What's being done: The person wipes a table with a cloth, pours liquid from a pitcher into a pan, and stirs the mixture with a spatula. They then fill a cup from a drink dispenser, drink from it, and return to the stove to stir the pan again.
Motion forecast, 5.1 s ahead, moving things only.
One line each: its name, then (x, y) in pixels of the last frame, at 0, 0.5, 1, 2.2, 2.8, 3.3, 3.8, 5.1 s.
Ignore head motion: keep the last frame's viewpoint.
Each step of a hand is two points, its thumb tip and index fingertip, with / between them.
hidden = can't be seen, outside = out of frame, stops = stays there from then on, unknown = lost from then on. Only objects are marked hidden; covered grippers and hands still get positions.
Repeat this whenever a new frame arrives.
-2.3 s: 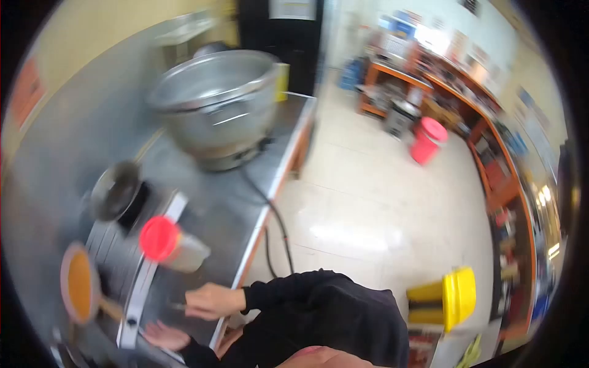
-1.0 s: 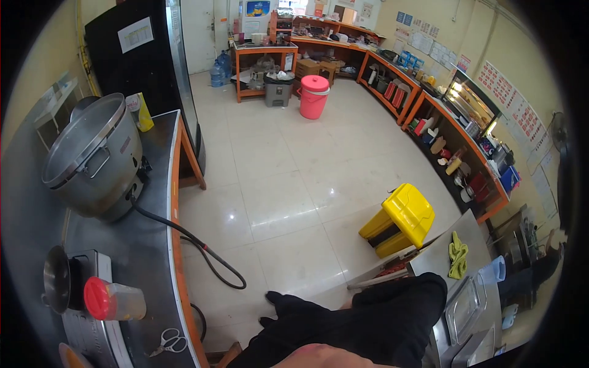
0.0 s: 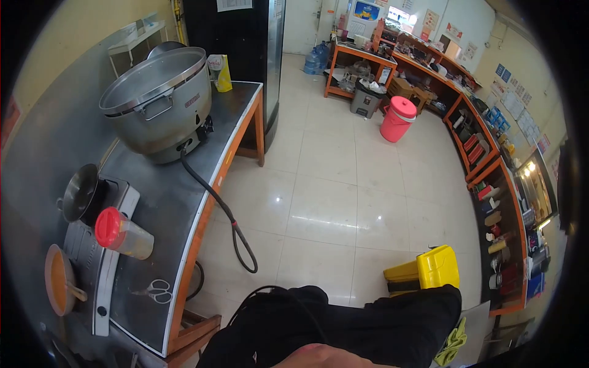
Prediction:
left hand: (212, 334)/(213, 331) (242, 310)/(242, 311) (280, 295)/(285, 285) (318, 151)/(319, 156) (331, 102)/(329, 103) (324, 66)/(325, 66) (321, 51)/(321, 50) (296, 37)/(296, 38)
right hand: (337, 322)/(339, 319) (304, 283)/(312, 282) (303, 269)/(303, 275) (326, 147)/(328, 158) (336, 98)/(335, 105) (328, 65)/(328, 67) (328, 51)/(325, 52) (302, 37)/(301, 39)

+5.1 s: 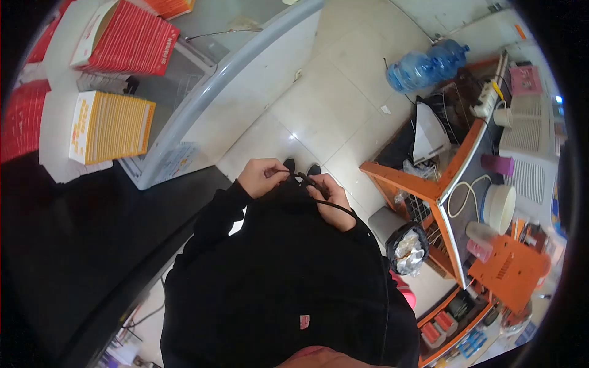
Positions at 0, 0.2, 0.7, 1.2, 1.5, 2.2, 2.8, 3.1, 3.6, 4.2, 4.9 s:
left hand: (285, 175)/(286, 175) (283, 165)/(284, 164) (276, 159)/(278, 156) (295, 176)/(298, 172) (300, 183)/(301, 181) (282, 173)/(284, 172) (298, 174)/(308, 177) (296, 169)/(304, 170) (308, 166)/(312, 170) (304, 180)/(304, 179) (337, 185)/(338, 185)
right hand: (310, 189)/(311, 180) (298, 179)/(299, 169) (307, 187)/(302, 175) (308, 185)/(306, 188) (311, 184)/(310, 183) (328, 208)/(325, 194) (327, 210)/(319, 194) (324, 194)/(320, 184) (316, 188)/(323, 186) (322, 186)/(326, 189) (329, 193)/(325, 192)

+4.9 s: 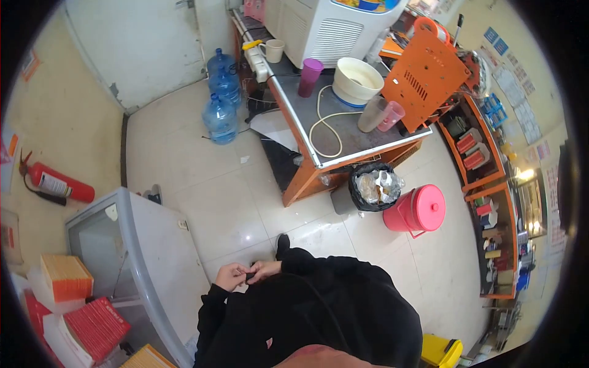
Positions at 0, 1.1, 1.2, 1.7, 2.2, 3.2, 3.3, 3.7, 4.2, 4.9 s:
purple plastic cup: (309, 80) (309, 80) (309, 80) (302, 78) (302, 91) (316, 30) (317, 24) (316, 12) (314, 10) (310, 10)
left hand: (247, 275)/(248, 273) (290, 192)/(297, 192) (286, 176)/(292, 175) (310, 83)/(307, 66) (310, 85)/(310, 71) (318, 2)/outside outside outside outside outside
right hand: (251, 283)/(250, 284) (344, 149)/(339, 144) (337, 117)/(334, 113) (300, 62)/(305, 54) (308, 49)/(311, 57) (375, 53)/(362, 59) (376, 56)/(364, 62) (378, 62)/(365, 69) (376, 64)/(363, 71) (369, 62)/(357, 71)

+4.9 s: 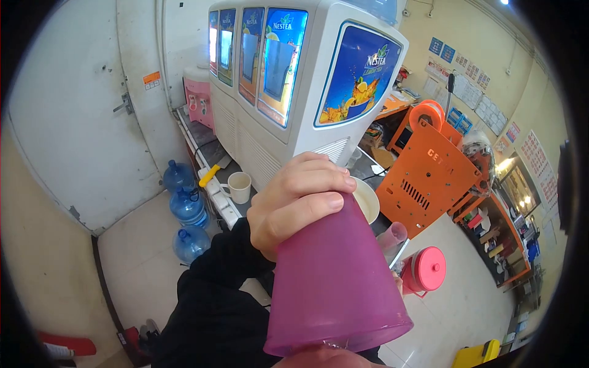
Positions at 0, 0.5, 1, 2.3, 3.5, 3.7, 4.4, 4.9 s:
purple plastic cup: (336, 281) (344, 278) (341, 274) (339, 280) (303, 261) (306, 264) (312, 261) (314, 261)
purple cup lid: hidden hidden hidden hidden (316, 254) (319, 257) (319, 231) (323, 227)
left hand: (349, 227)/(334, 203) (357, 229)/(344, 203) (351, 223)/(341, 199) (348, 225)/(334, 199) (311, 275)/(301, 240) (311, 278)/(306, 240) (321, 268)/(308, 224) (319, 262)/(311, 219)
right hand: (401, 282)/(385, 290) (400, 280)/(383, 288) (396, 278)/(380, 286) (395, 280)/(379, 288) (305, 222)/(312, 227) (306, 227)/(309, 229) (319, 252)/(333, 228) (319, 245)/(334, 227)

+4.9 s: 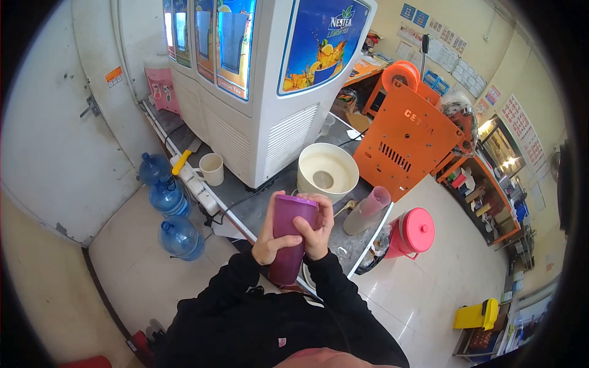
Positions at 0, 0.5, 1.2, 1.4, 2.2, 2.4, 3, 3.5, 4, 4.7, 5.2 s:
purple plastic cup: (291, 239) (288, 226) (292, 218) (289, 217) (287, 238) (298, 240) (311, 269) (303, 292) (308, 285) (306, 297) (299, 294)
purple cup lid: (297, 201) (295, 197) (307, 193) (298, 197) (305, 237) (342, 258) hidden hidden hidden hidden hidden
left hand: (297, 239)/(284, 194) (301, 235)/(277, 188) (269, 228)/(243, 190) (286, 237)/(267, 192) (299, 250)/(290, 218) (300, 252)/(290, 217) (311, 230)/(292, 200) (311, 227)/(293, 210) (319, 220)/(300, 206) (322, 227)/(301, 224) (317, 230)/(295, 232)
right hand: (296, 221)/(309, 199) (287, 219)/(298, 193) (293, 209)/(308, 187) (285, 214)/(304, 186) (304, 193)/(307, 201) (377, 209)/(353, 227) (416, 246)/(383, 260) (412, 253)/(382, 268) (414, 254)/(382, 266) (412, 259)/(380, 269) (410, 259)/(378, 270)

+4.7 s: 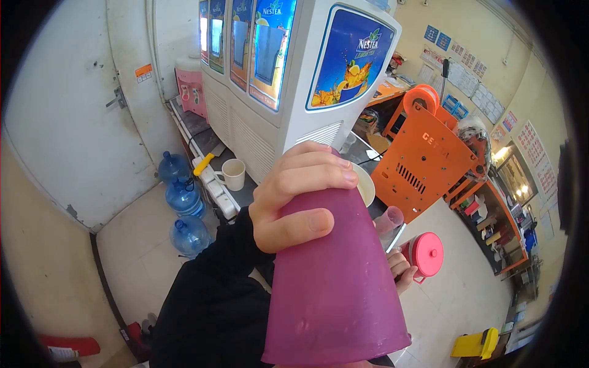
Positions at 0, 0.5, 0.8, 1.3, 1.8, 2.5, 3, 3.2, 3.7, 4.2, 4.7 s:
purple plastic cup: (333, 271) (331, 269) (329, 268) (325, 271) (324, 258) (297, 238) (291, 236) (292, 233) (295, 235) (298, 240) (298, 240)
left hand: (346, 221)/(333, 210) (342, 223)/(329, 215) (341, 220)/(326, 206) (337, 222)/(323, 201) (317, 227)/(301, 188) (305, 245)/(295, 226) (294, 224)/(292, 219) (295, 224)/(291, 221) (297, 215)/(300, 219) (286, 232)/(281, 226) (326, 343)/(333, 333)
right hand: (420, 271)/(388, 279) (417, 271)/(386, 280) (417, 272)/(385, 280) (411, 275)/(381, 281) (405, 266)/(378, 274) (315, 200)/(314, 213) (306, 201)/(308, 214) (311, 213)/(313, 217) (314, 218)/(308, 221) (344, 253)/(348, 248) outside

